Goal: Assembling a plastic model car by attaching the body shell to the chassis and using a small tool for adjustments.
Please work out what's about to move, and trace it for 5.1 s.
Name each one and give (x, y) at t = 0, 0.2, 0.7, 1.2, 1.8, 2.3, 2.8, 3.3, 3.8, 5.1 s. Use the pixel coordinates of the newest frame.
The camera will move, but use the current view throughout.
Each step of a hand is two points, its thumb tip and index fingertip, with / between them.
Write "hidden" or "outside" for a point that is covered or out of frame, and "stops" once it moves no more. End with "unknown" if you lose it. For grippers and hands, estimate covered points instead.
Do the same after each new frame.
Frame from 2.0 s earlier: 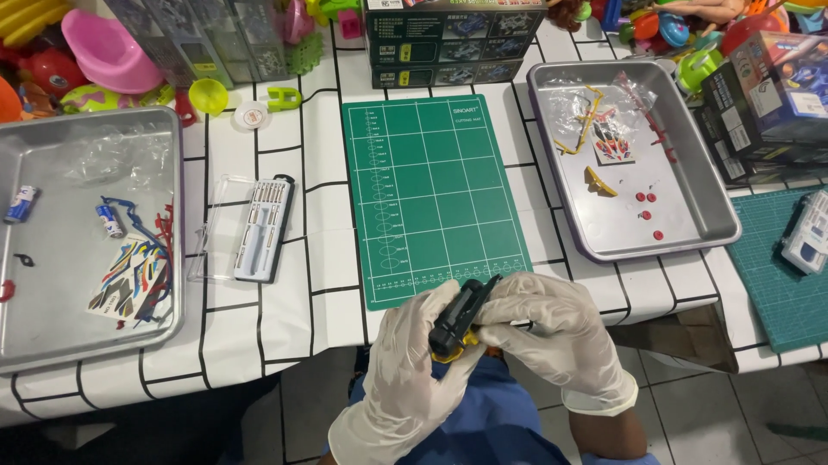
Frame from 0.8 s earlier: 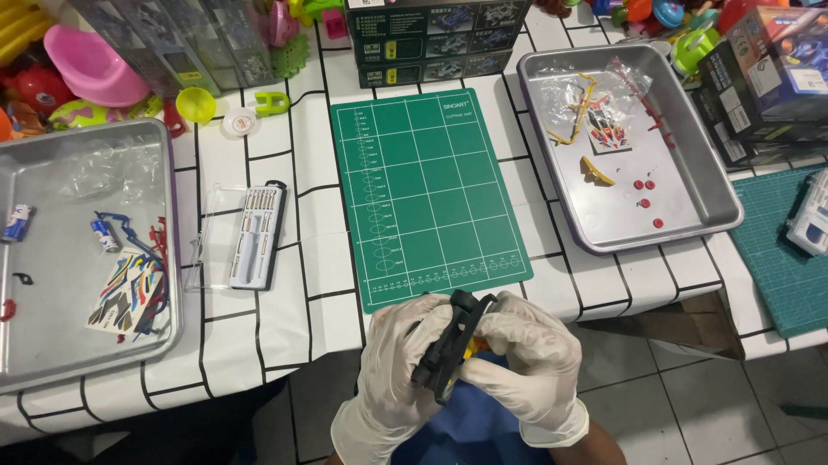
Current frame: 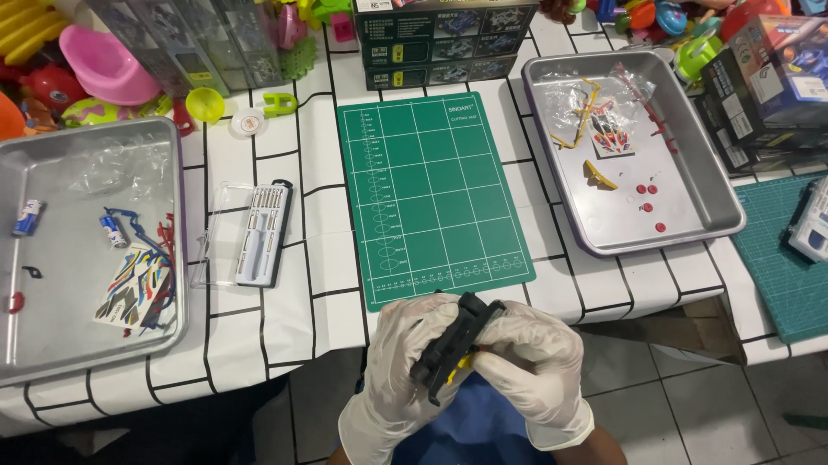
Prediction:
yellow and black model car: (457, 346) (450, 339) (444, 331) (399, 289) (418, 304) (431, 328) (442, 344) (443, 366) (442, 408) (450, 394)
yellow plastic spoiler: (599, 176) (599, 176) (599, 176) (599, 176) (591, 189) (441, 367) (460, 380) (460, 401) (453, 441) (458, 431)
left hand: (473, 351)/(457, 314) (477, 349)/(471, 319) (467, 346)/(452, 302) (388, 280)/(390, 253) (425, 301)/(424, 268) (448, 358)/(430, 298) (461, 368)/(437, 311) (473, 403)/(446, 331) (456, 456)/(418, 366) (442, 433)/(426, 350)
right hand: (471, 348)/(473, 336) (469, 337)/(471, 330) (471, 328)/(473, 318) (639, 211)/(636, 197) (598, 206)/(603, 192) (463, 354)/(463, 348) (478, 360)/(479, 351) (474, 379)/(482, 365) (467, 450)/(447, 365) (457, 449)/(451, 355)

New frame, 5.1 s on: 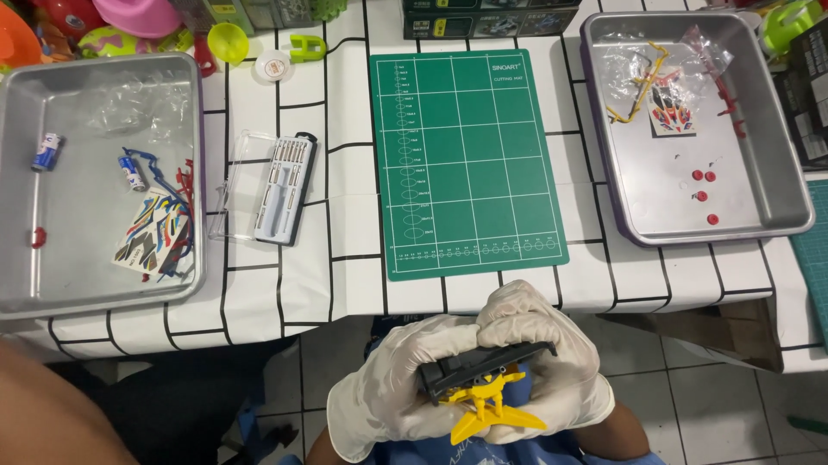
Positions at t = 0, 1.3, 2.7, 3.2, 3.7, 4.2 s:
yellow and black model car: (483, 376) (426, 266) (480, 255) (474, 249) (452, 203) (464, 208)
yellow plastic spoiler: (494, 418) (404, 230) (424, 232) (424, 241) (416, 212) (442, 231)
left hand: (469, 414)/(459, 327) (414, 258)/(407, 214) (428, 275)/(432, 235) (445, 272)/(423, 225) (425, 227)/(433, 205) (461, 261)/(457, 209)
right hand: (488, 435)/(487, 336) (474, 304)/(472, 238) (526, 213)/(494, 223) (526, 210)/(483, 224) (668, 238)/(644, 228) (726, 188)/(720, 170)

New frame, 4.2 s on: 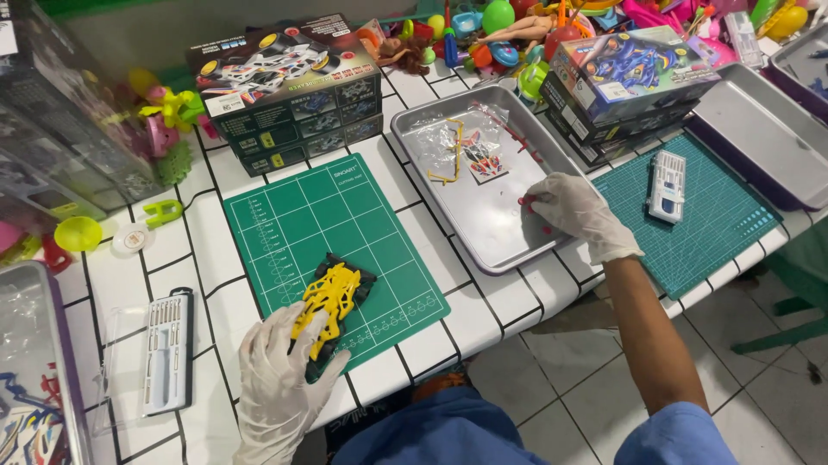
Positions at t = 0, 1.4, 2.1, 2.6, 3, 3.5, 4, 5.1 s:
yellow and black model car: (329, 305) (319, 330) (322, 329) (320, 326) (320, 328) (326, 328) (332, 322) (321, 320)
yellow plastic spoiler: (310, 335) (333, 366) (337, 362) (335, 356) (337, 359) (341, 360) (351, 351) (342, 352)
small red roller: hidden hidden (489, 200) (328, 262) (331, 263) hidden hidden (333, 266)
left hand: (346, 352)/(318, 310) (358, 382)/(288, 345) (361, 390)/(287, 347) (353, 381)/(285, 344) (352, 382)/(287, 344) (354, 385)/(291, 347) (343, 383)/(304, 343) (348, 380)/(293, 341)
right hand: (537, 206)/(528, 194) (538, 196)/(527, 179) (483, 212)/(477, 197) (323, 272)/(319, 258) (326, 266)/(321, 253) (331, 278)/(324, 266) (326, 271)/(322, 260) (341, 256)/(325, 256)

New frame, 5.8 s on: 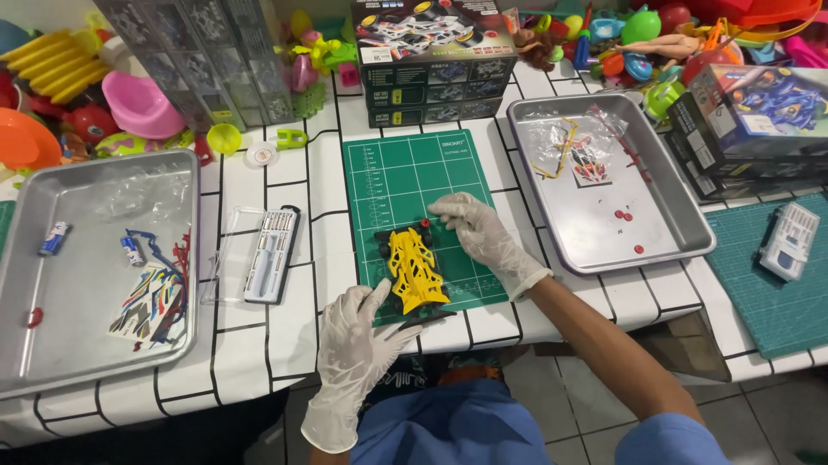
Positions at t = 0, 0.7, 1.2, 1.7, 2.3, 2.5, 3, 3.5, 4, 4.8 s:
yellow and black model car: (413, 270) (413, 270) (413, 270) (413, 270) (413, 270) (413, 270) (413, 270) (412, 272) (399, 249) (415, 227)
yellow plastic spoiler: (424, 300) (424, 300) (424, 300) (424, 300) (424, 300) (424, 300) (424, 300) (428, 298) (422, 280) (456, 237)
small red roller: (424, 223) (424, 223) (424, 223) (424, 223) (424, 223) (424, 223) (424, 223) (422, 221) (396, 193) (379, 205)
tiny metal screw: (600, 201) hidden hidden (457, 331) (455, 327) (451, 341) (450, 324) hidden hidden hidden
left hand: (418, 327)/(385, 280) (418, 338)/(383, 286) (406, 336)/(374, 286) (455, 326)/(444, 320) (437, 320)/(439, 321) (442, 328)/(441, 330) (441, 322)/(428, 325) (422, 258)/(396, 222) (413, 236)/(394, 220) (391, 221)/(380, 196)
right hand: (463, 224)/(437, 222) (619, 199)/(611, 189) (604, 197)/(604, 192) (459, 328)/(453, 320) (460, 320)/(461, 301) (449, 335)/(458, 315) (451, 315)/(452, 305) (445, 217)/(448, 196) (453, 212)/(458, 196) (398, 185)/(399, 166)

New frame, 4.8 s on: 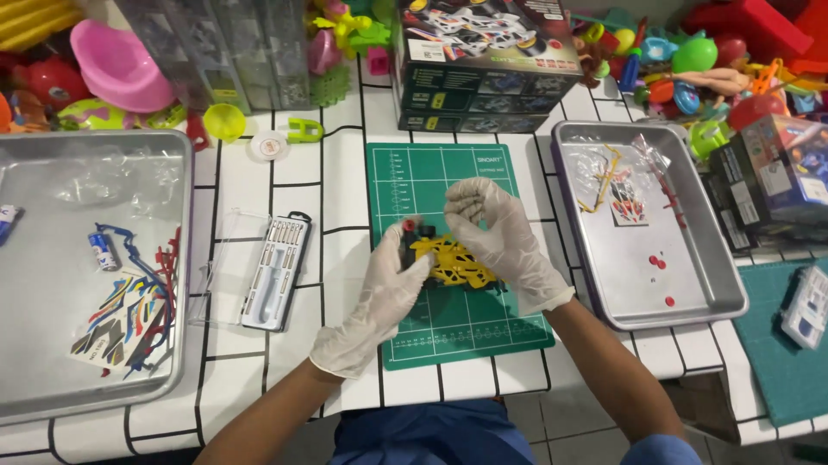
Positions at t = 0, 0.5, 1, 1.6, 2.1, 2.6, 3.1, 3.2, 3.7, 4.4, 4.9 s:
yellow and black model car: (453, 261) (441, 250) (441, 248) (441, 248) (454, 242) (462, 240) (463, 239) (463, 237) (463, 226) stops
yellow plastic spoiler: (490, 271) hidden hidden hidden hidden hidden hidden hidden (477, 215) stops
small red roller: (409, 225) (414, 221) (416, 222) (418, 228) (437, 242) (449, 246) (453, 249) stops
left hand: (431, 255)/(418, 221) (434, 251)/(415, 220) (441, 255)/(420, 218) (438, 259)/(421, 217) (446, 267)/(430, 225) (445, 269)/(436, 230) (449, 270)/(444, 232) (449, 269)/(444, 232) (449, 272)/(440, 235) (452, 266)/(443, 231) (445, 283)/(446, 234)
right hand: (447, 218)/(449, 194) (425, 221)/(425, 205) (422, 221)/(421, 207) (425, 230)/(425, 221) (440, 244)/(449, 237) (457, 248)/(469, 242) (468, 250)/(479, 239) (468, 252)/(481, 241) (468, 256)/(492, 260) (469, 255)/(487, 259) (465, 253)/(484, 266)

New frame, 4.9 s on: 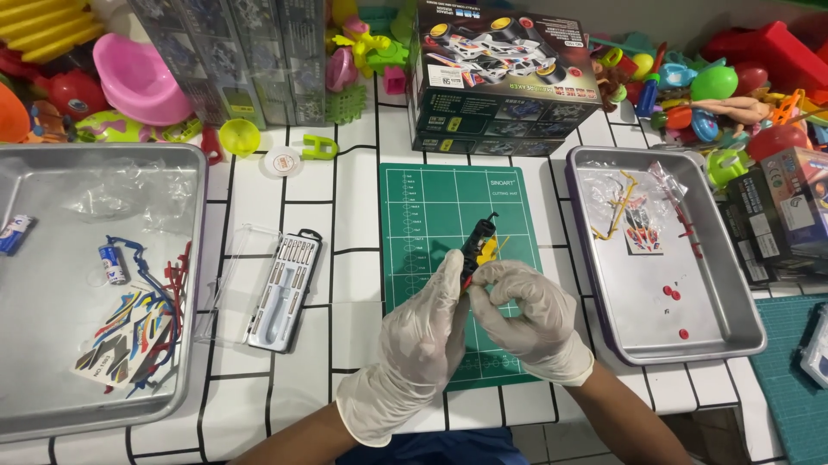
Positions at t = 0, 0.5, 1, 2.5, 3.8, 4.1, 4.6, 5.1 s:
left hand: (455, 315)/(457, 264) (444, 356)/(457, 267) (460, 362)/(457, 269) (455, 363)/(459, 269) (451, 360)/(456, 269) (453, 358)/(456, 268) stops
right hand: (475, 283)/(495, 299) (480, 290)/(500, 308) (478, 295)/(503, 322) (480, 297)/(516, 326) (474, 298)/(513, 332) (477, 299)/(514, 337) (477, 297)/(516, 327) (483, 294)/(525, 296)

